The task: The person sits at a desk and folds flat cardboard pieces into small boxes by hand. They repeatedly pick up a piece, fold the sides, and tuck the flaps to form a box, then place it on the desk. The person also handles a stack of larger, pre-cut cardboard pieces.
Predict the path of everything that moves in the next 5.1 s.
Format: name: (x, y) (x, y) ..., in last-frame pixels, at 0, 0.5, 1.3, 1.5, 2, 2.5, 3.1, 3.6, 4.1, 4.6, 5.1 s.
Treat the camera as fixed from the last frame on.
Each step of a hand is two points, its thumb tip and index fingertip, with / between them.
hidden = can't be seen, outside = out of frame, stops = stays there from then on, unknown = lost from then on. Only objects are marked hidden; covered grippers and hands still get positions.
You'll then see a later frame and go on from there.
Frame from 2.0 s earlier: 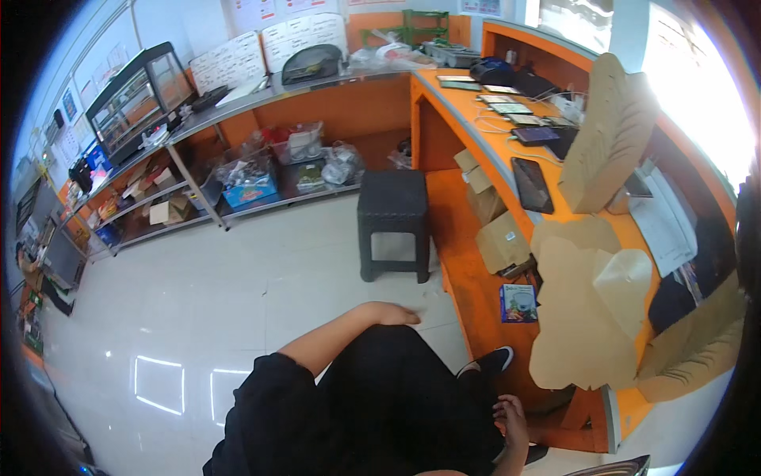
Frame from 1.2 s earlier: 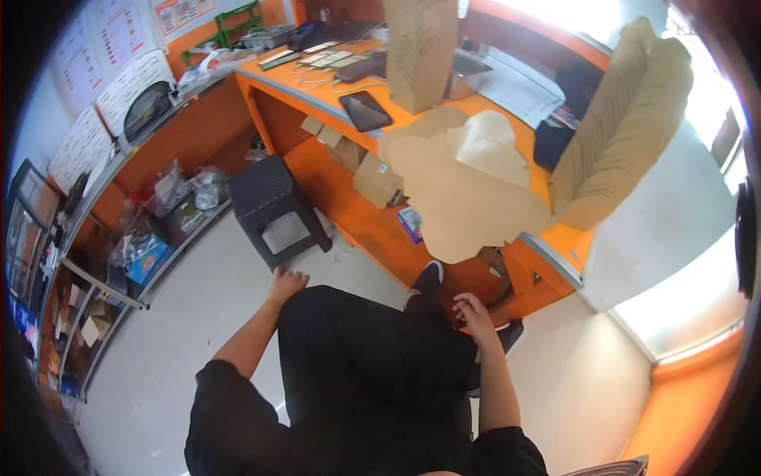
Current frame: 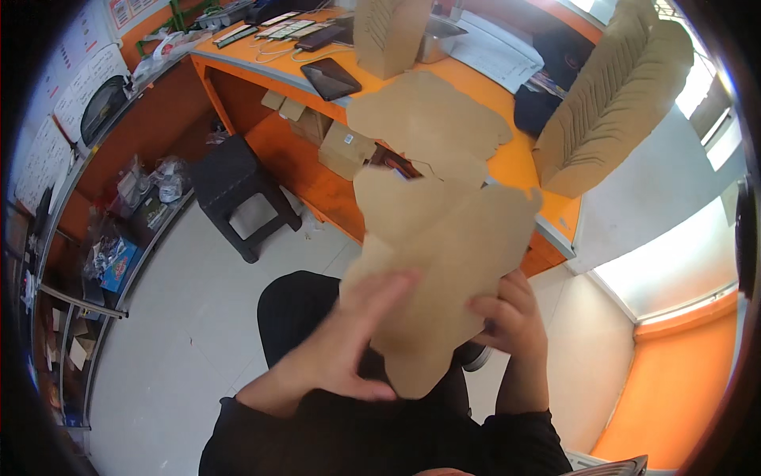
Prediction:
brown die-cut cardboard box blank: (434, 264) (423, 258) (386, 284) (409, 266) (348, 281) (363, 287) (387, 247) (401, 282) (321, 300) (316, 290) (316, 277)
left hand: (392, 368)/(405, 280) (410, 362)/(418, 307) (415, 334)/(418, 300) (415, 333)/(415, 292) (355, 321)/(346, 270) (351, 319)/(343, 295) (355, 298)/(306, 229) (342, 309)/(356, 302) (281, 363)/(303, 330) (300, 311)/(292, 278) (292, 305)/(306, 290)
right hand: (458, 325)/(469, 304) (418, 330)/(423, 269) (448, 309)/(426, 282) (437, 294)/(424, 267) (385, 300)/(371, 301) (399, 310)/(404, 262) (405, 313)/(413, 263) (446, 296)/(456, 277) (352, 345)/(342, 335) (337, 310)/(346, 280) (339, 293)/(343, 249)

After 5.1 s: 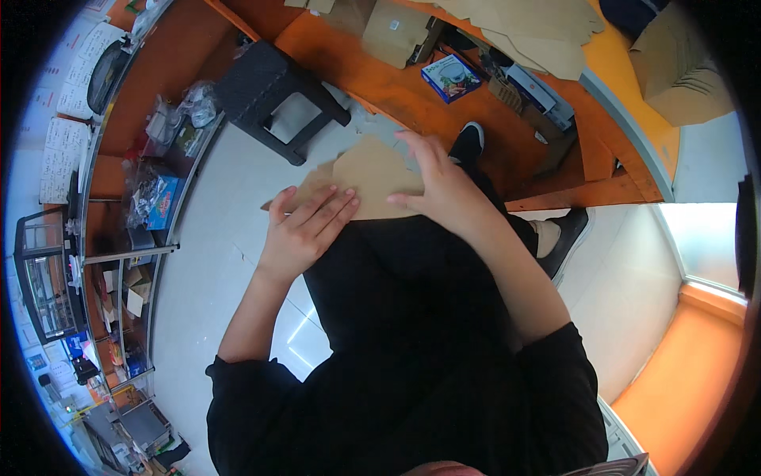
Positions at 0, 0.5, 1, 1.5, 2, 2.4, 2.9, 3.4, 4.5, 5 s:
brown die-cut cardboard box blank: (363, 184) (420, 204) (458, 273) (464, 284) (479, 274) (479, 264) (489, 154) (460, 147) (457, 181) (470, 199)
left hand: (335, 219)/(352, 201) (397, 214)/(377, 194) (425, 163)/(421, 211) (422, 179)/(430, 222) (460, 245)/(468, 169) (458, 237)/(465, 196) (385, 168)/(409, 160) (329, 173)/(386, 141) (384, 229)/(402, 184) (360, 259)/(423, 177)
right hand: (392, 203)/(396, 148) (458, 221)/(485, 217) (508, 189)/(520, 209) (498, 185)/(502, 220) (507, 164)/(507, 196) (448, 219)/(445, 197) (577, 194)/(544, 155) (519, 201)/(511, 175) (490, 212)/(485, 187) (496, 220)/(493, 202)

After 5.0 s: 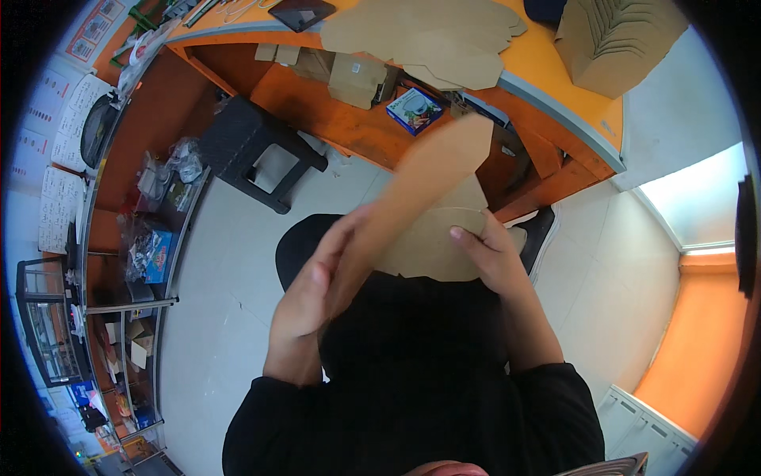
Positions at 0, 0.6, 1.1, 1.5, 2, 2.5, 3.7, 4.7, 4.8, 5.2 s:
brown die-cut cardboard box blank: (416, 214) (424, 234) (421, 211) (342, 268) (324, 273) (347, 272) (363, 302) (364, 252) (366, 239) (413, 239)
left hand: (314, 268)/(372, 203) (406, 324)/(332, 193) (381, 299)/(353, 221) (292, 261)/(303, 249) (282, 271)/(298, 235) (302, 303)/(318, 266) (342, 306)/(336, 281) (331, 244)/(335, 248) (320, 234)/(328, 241) (340, 243)/(360, 229)
right hand: (451, 230)/(448, 216) (453, 241)/(451, 221) (480, 225)/(480, 195) (382, 287)/(352, 266) (346, 288)/(321, 263) (365, 288)/(354, 273) (374, 291)/(363, 269) (431, 186)/(426, 173) (461, 154)/(454, 129) (466, 224)/(452, 200)

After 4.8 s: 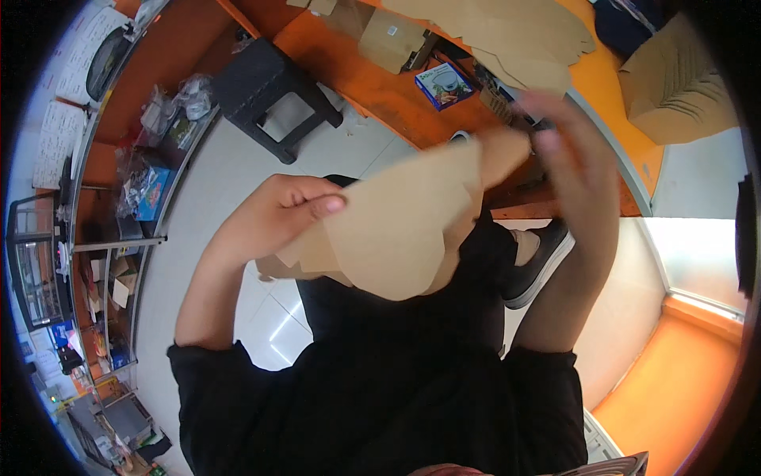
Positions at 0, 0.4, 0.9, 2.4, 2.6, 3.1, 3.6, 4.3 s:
brown die-cut cardboard box blank: (390, 220) (434, 225) (361, 220) (365, 262) (364, 267) (386, 272) (381, 259) (405, 249)
left hand: (344, 206)/(348, 214) (358, 217)/(379, 203) (286, 226)/(304, 186) (334, 263)/(328, 246) (338, 267)/(332, 259) (354, 270)/(345, 264) (347, 259)/(340, 255) (299, 281)/(339, 192)
right hand: (517, 161)/(512, 131) (490, 223)/(478, 194) (436, 205)/(414, 180) (375, 241)/(384, 235) (387, 247)/(397, 245) (427, 250)/(431, 244) (429, 248)/(431, 242) (440, 216)/(437, 188)

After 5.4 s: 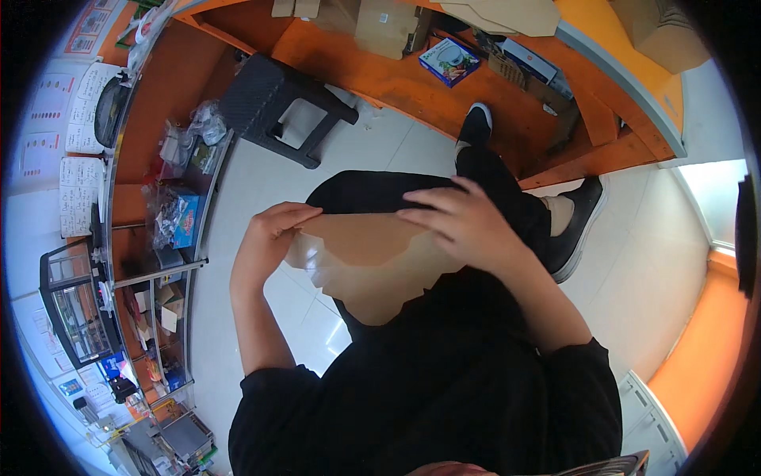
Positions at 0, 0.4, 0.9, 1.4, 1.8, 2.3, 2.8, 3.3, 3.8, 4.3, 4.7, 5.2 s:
brown die-cut cardboard box blank: (371, 256) (386, 248) (403, 240) (429, 221) (440, 214) (435, 220) (429, 229) (432, 217) (421, 228) (483, 210) (473, 266) (450, 247)
left hand: (295, 229)/(316, 211) (342, 217)/(338, 193) (343, 209)/(339, 193) (394, 182)/(392, 156) (387, 177)/(372, 132) (442, 263)/(451, 224) (413, 233)/(422, 190) (383, 218)/(403, 177) (348, 211)/(385, 166) (456, 344)/(481, 230) (444, 336)/(473, 241) (390, 284)/(402, 214)
right hand: (435, 228)/(411, 220) (449, 212)/(445, 199) (465, 224)/(433, 188) (488, 208)/(498, 172) (471, 168)/(486, 129) (494, 173)/(479, 143) (513, 192)/(501, 154) (511, 213)/(514, 124) (489, 228)/(486, 131) (516, 216)/(523, 142) (524, 259)/(499, 161) (489, 241)/(476, 158)

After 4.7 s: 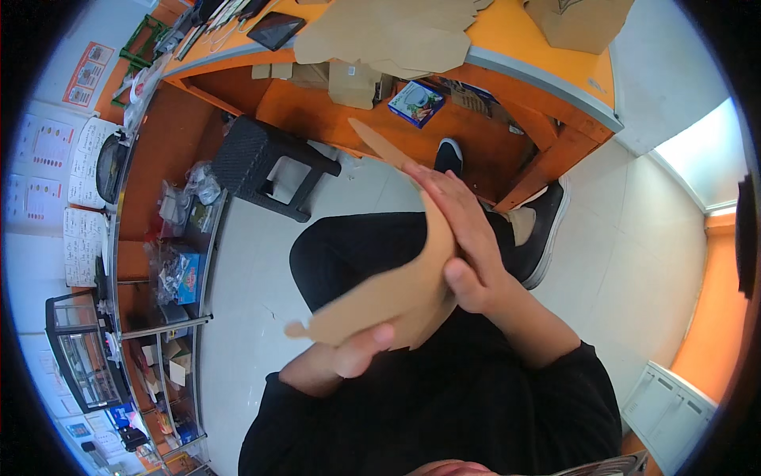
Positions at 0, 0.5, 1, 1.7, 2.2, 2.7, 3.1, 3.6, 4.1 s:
brown die-cut cardboard box blank: (410, 274) (399, 265) (386, 277) (415, 254) (437, 253) (440, 260) (445, 260) (438, 273) (427, 234)
left hand: (396, 336)/(416, 256) (355, 303)/(363, 246) (344, 302)/(355, 248) (329, 288)/(344, 231) (292, 291)/(352, 198) (382, 295)/(400, 271) (402, 307)/(403, 262) (411, 324)/(421, 308) (399, 284)/(376, 244)
right hand: (451, 260)/(415, 185) (423, 252)/(404, 188) (411, 271)/(395, 212) (472, 191)/(463, 154) (471, 222)/(471, 155) (459, 234)/(449, 164) (460, 222)/(455, 157) (449, 240)/(434, 189) (427, 272)/(408, 250)

